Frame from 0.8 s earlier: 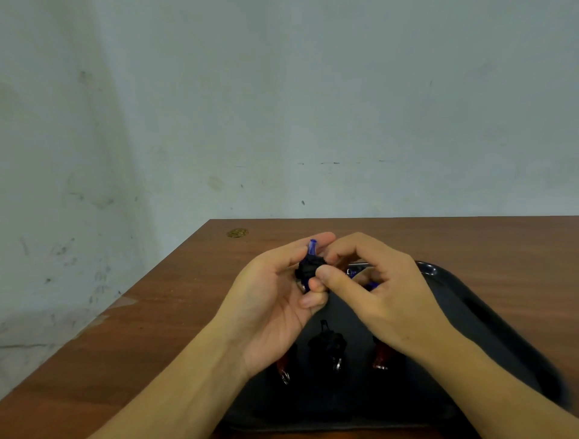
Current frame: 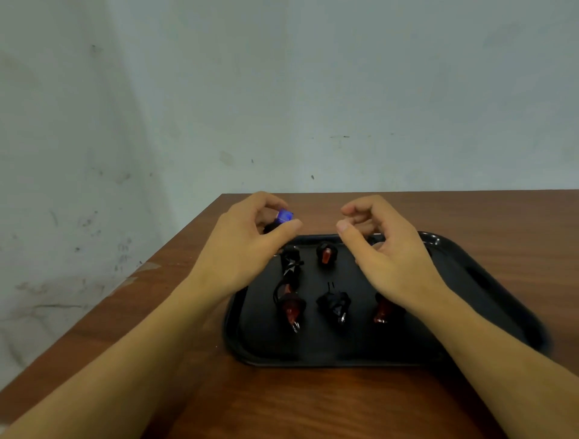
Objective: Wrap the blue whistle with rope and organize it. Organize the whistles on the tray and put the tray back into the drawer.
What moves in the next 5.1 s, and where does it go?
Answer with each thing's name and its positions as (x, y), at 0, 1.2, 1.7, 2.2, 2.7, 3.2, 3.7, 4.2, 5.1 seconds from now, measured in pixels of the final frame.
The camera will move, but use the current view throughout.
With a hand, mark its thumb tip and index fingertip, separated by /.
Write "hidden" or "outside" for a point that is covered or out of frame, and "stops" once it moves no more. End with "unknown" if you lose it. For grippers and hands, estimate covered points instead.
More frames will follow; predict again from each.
blue whistle with black cord: (280, 221) (267, 269) (258, 280) (250, 292) stops
blue whistle with black cord: hidden (468, 324) (472, 327) (457, 300) (475, 323) stops
red whistle with black cord: (384, 310) (384, 310) (384, 310) (389, 312) (401, 321) stops
black plastic tray: (371, 303) (371, 303) (371, 303) (371, 303) (371, 303) (370, 301) (378, 366) hidden outside
left hand: (297, 222)/(289, 210) (278, 264)/(271, 264) (319, 245)/(313, 262) (417, 279)/(419, 268) (416, 248)/(387, 244) (232, 266)/(223, 289) (209, 320)/(224, 333) outside outside
right hand: (341, 223)/(340, 214) (284, 308)/(290, 266) (456, 337)/(444, 297) (437, 302)/(429, 263) (482, 251)/(470, 240) (476, 268)/(473, 254) (521, 310)/(512, 291) outside outside

